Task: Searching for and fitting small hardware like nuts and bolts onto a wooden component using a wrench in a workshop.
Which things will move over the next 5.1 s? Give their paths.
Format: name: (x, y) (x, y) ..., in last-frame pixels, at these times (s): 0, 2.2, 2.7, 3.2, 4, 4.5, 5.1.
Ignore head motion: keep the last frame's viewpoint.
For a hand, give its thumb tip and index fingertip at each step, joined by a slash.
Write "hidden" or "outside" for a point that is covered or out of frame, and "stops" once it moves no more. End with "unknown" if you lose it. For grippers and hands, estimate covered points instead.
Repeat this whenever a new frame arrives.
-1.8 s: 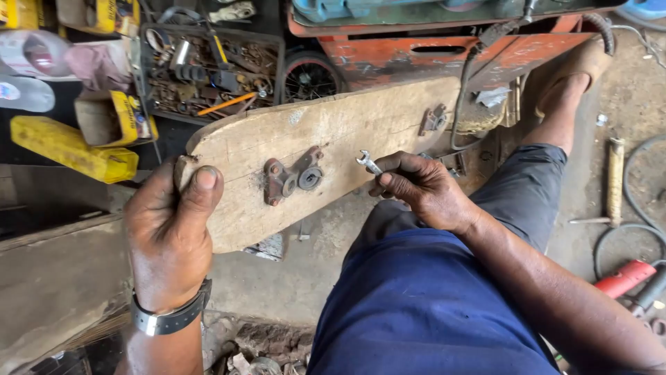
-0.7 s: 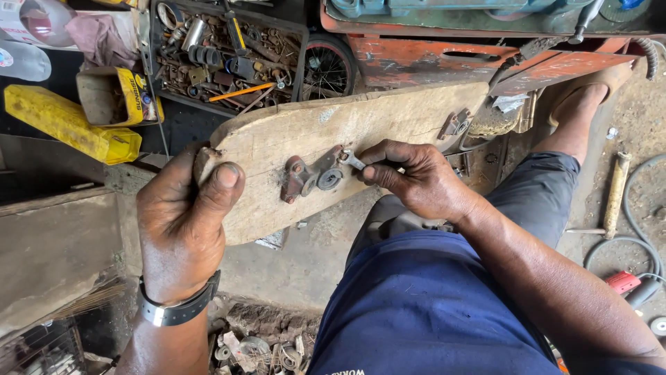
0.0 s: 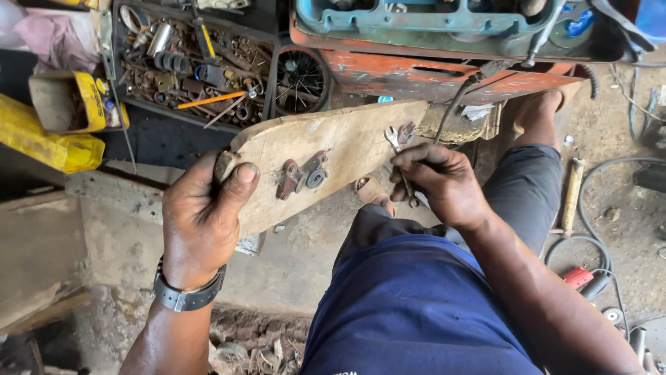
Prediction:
wooden board with metal brackets: (323, 161) (362, 71) (370, 69) (368, 76) (368, 67) stops
left hand: (246, 170)/(238, 189) (380, 89)/(365, 74) (384, 85)/(370, 76) (384, 92)/(369, 79) (384, 82)/(369, 73) stops

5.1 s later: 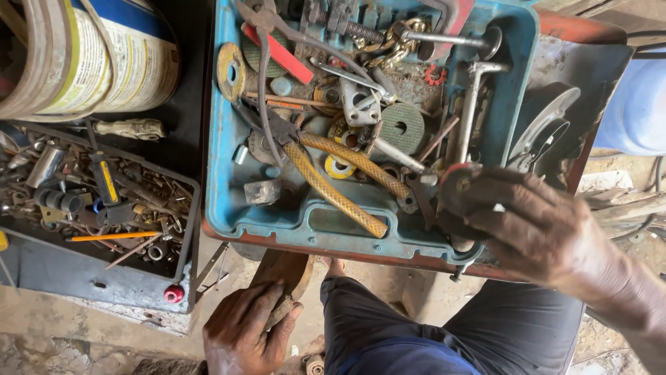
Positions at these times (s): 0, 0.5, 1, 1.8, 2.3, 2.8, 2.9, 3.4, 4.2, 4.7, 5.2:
wooden board with metal brackets: (281, 279) (284, 278) (283, 277) (284, 284) (286, 281) (290, 282) (290, 283) (293, 283) (295, 284) (291, 281) (283, 279)
slim dark steel wrench: hidden hidden hidden hidden hidden (468, 209) (471, 205) (488, 184) (517, 148) (499, 154) (473, 230)
orange abrasive disc: (463, 190) (433, 211) (437, 121) (414, 92) stops
red-handled screwdriver: (467, 220) (467, 220) (467, 220) (467, 220) (461, 178) (405, 145) stops
T-handle socket wrench: (467, 120) (467, 120) (467, 120) (467, 120) (464, 112) (413, 105) stops
right hand: (479, 221)/(475, 222) (449, 244)/(438, 234) (443, 144)/(456, 99) (496, 243)/(441, 223) (478, 166)/(441, 157) (465, 149)/(484, 153) (476, 163)/(480, 155) unknown

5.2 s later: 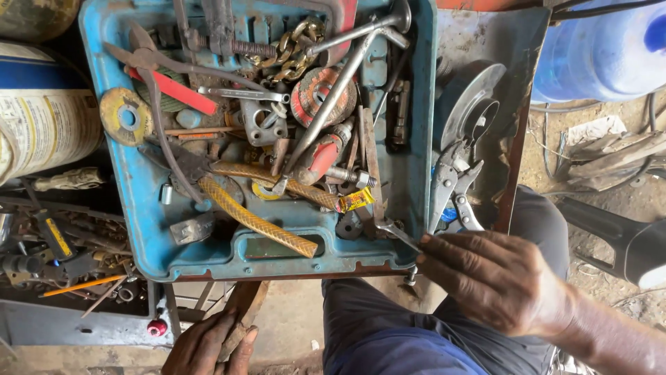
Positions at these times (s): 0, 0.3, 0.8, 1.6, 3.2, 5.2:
wooden board with metal brackets: (243, 307) (243, 309) (249, 305) (253, 311) (216, 315) (206, 316)
slim dark steel wrench: (406, 239) (402, 255) (412, 280) (416, 207) hidden hidden
left hand: (253, 331)/(234, 312) (252, 326)/(231, 313) (251, 324)/(230, 313) (263, 330)/(242, 317) (253, 339)/(236, 327) (235, 327)/(221, 321)
right hand: (453, 291)/(424, 258) (454, 308)/(422, 277) (447, 317)/(442, 306) (454, 208)/(447, 221) (261, 109)/(257, 78) (310, 72)/(293, 24)

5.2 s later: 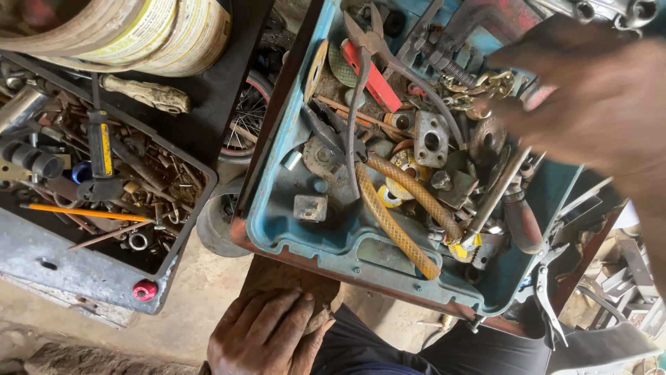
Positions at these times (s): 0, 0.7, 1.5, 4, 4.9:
wooden board with metal brackets: (297, 286) (294, 281) (301, 280) (303, 275) (305, 276)
red C-clamp: (489, 19) (485, 175) (489, 191) hidden (550, 75)
brass chain: (479, 92) (522, 216) (491, 243) (489, 68) (502, 95)
rusty long-handled pincers: (380, 83) (385, 142) (400, 132) stops
yellow-labelled grinding disc: hidden hidden hidden (443, 120) (438, 78)
right hand: (481, 98)/(489, 53) (517, 198)/(501, 191) (499, 252)/(504, 248) (452, 96)/(440, 87) (495, 132)/(482, 131)

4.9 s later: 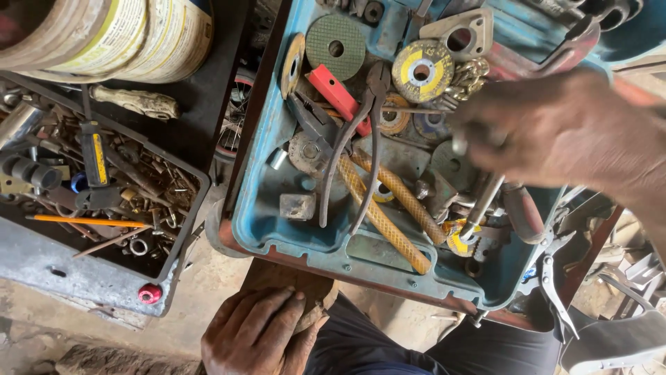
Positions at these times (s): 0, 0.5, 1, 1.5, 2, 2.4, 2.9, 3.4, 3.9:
wooden board with metal brackets: (291, 284) (291, 286) (284, 285) (289, 286) (295, 288) (292, 287) (297, 287) (301, 289) (306, 297)
small steel socket: hidden hidden hidden hidden hidden hidden (459, 140) (507, 186) (522, 266)
orange abrasive disc: hidden hidden hidden (453, 130) (432, 111) (416, 96) stops
rusty long-handled pincers: (359, 135) (359, 135) (418, 85) (381, 59) stops
yellow-labelled grinding disc: (421, 71) (421, 71) hidden hidden hidden (453, 109) stops
left hand: (323, 308)/(305, 296) (323, 314)/(304, 298) (321, 317)/(306, 300) (322, 318)/(305, 303) (329, 318)/(305, 301) (330, 320)/(307, 301) (332, 317)/(310, 301) (336, 315)/(315, 306) (337, 324)/(319, 308)

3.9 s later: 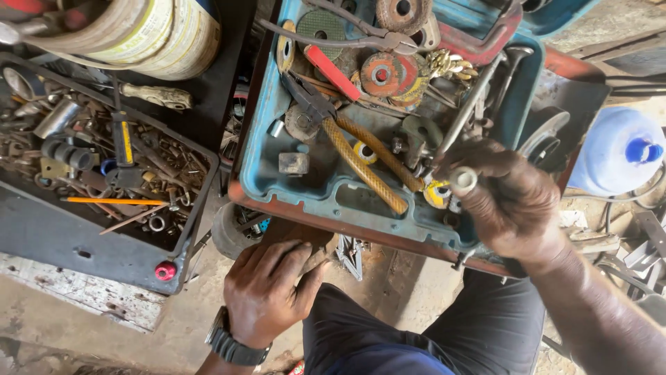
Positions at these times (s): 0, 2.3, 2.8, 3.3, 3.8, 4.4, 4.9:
wooden board with metal brackets: (300, 240) (280, 262) (294, 268) (297, 265) (297, 259) (299, 261) (300, 266)
long double-ended ring spanner: hidden hidden (359, 329) (463, 363) (440, 324) outside (417, 301)
small steel socket: (463, 180) (306, 276) (315, 291) (316, 287) (316, 283) (318, 284) (321, 295)
left hand: (327, 260)/(311, 250) (307, 273)/(303, 264) (314, 288)/(316, 277) (320, 284)/(320, 273) (319, 278)/(322, 272) (321, 283)/(324, 270) (320, 289)/(322, 277)
right hand: (455, 186)/(457, 179) (454, 199)/(507, 159) (354, 342)/(350, 302) (498, 356)/(482, 342) (496, 318)/(479, 317) outside/(462, 365) (447, 313)/(418, 291)

